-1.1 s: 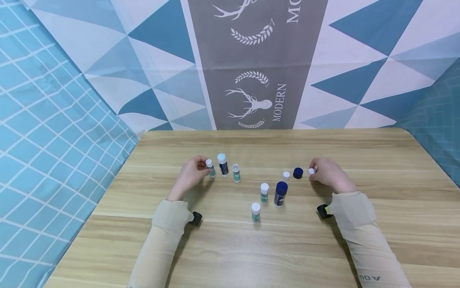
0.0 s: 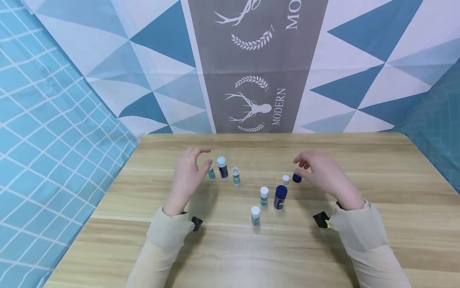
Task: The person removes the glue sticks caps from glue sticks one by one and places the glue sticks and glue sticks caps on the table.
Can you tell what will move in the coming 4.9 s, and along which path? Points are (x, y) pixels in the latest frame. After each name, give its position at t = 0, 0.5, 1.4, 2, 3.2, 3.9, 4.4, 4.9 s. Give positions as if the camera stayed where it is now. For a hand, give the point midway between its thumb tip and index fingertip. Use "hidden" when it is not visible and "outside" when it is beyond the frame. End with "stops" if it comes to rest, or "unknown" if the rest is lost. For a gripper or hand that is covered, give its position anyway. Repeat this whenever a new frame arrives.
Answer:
large navy glue stick: (280, 201) (280, 201) (281, 196) (271, 170) (256, 170) (256, 169) (254, 171) (252, 172)
navy blue cap: (281, 191) (281, 191) (284, 184) (283, 166) (275, 168) (274, 167) stops
left hand: (207, 156) (235, 172) (253, 187) (260, 175) (253, 171) (253, 169) (254, 171) (255, 172)
right hand: (292, 168) (275, 192) (279, 190) (275, 169) (264, 167) (267, 166) (263, 168) (264, 170)

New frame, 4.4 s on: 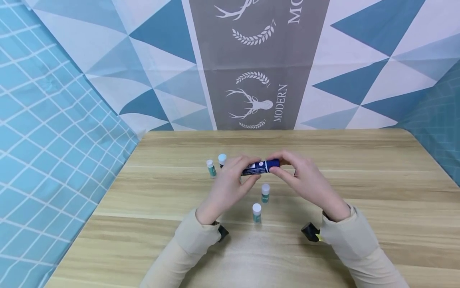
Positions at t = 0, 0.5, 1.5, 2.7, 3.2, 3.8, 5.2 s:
large navy glue stick: (255, 168) (254, 169) (250, 168) (230, 166) (228, 172) (228, 179) (228, 181)
navy blue cap: (273, 165) (272, 165) (279, 161) (298, 163) (300, 173) (297, 184) (296, 186)
left hand: (256, 168) (257, 170) (251, 169) (228, 167) (224, 172) (222, 176) (224, 177)
right hand: (265, 166) (266, 167) (274, 163) (292, 164) (296, 175) (295, 185) (292, 186)

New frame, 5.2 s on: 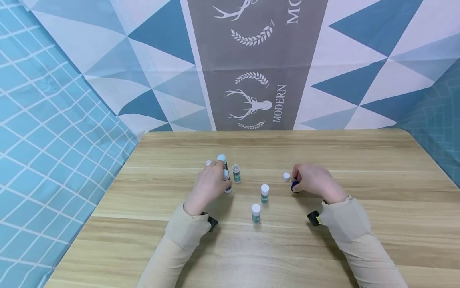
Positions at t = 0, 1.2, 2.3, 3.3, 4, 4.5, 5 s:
small teal glue stick: (264, 196) (264, 196) (262, 194) (250, 173) stops
small white cap: (265, 188) (265, 188) (265, 187) (264, 173) (264, 173) (267, 171) (273, 168)
left hand: (224, 178) (249, 185) (260, 195) (251, 177) (250, 176) (250, 175) (253, 173)
right hand: (291, 186) (263, 187) (259, 190) (259, 175) (259, 175) (261, 174) (267, 170)

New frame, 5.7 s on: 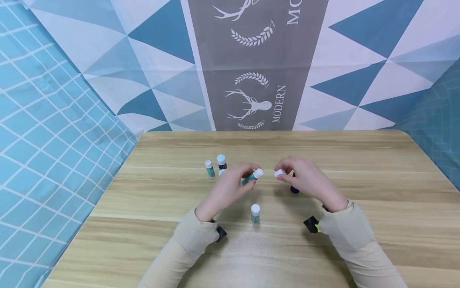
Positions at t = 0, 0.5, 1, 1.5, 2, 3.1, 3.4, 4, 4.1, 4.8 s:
small teal glue stick: (252, 177) (251, 181) (248, 186) stops
small white cap: (279, 174) (282, 183) (281, 188) (281, 188) hidden (282, 188) stops
small teal glue stick: (255, 216) (255, 216) (255, 216) (255, 216) (255, 216) (255, 216) (257, 214) (251, 185) (250, 183) (250, 178)
small white cap: (255, 209) (255, 209) (255, 209) (255, 209) (255, 209) (256, 208) (259, 205) (266, 181) (265, 179) (265, 175)
left hand: (254, 175) (250, 182) (246, 184) (243, 183) (244, 179) (241, 192) (243, 195) (254, 188) (254, 186) (251, 180)
right hand: (273, 175) (277, 184) (276, 189) (276, 190) (267, 185) (253, 213) (255, 208) (258, 186) (258, 183) (258, 180)

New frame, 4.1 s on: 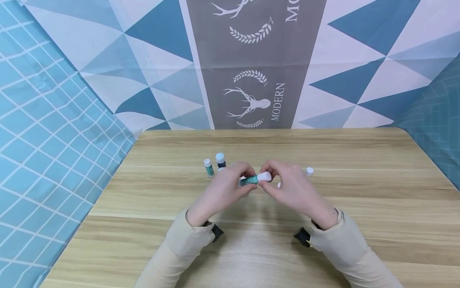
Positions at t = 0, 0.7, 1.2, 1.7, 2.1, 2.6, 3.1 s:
small teal glue stick: (249, 181) (249, 177) (249, 173) (242, 171) (237, 173) (234, 184) (234, 192)
small white cap: (264, 177) (264, 173) (271, 170) (284, 172) (287, 179) (290, 193) (289, 200)
left hand: (253, 184) (250, 179) (247, 175) (239, 172) (238, 174) (231, 184) (231, 188)
right hand: (257, 181) (257, 178) (263, 175) (279, 175) (284, 182) (286, 194) (287, 201)

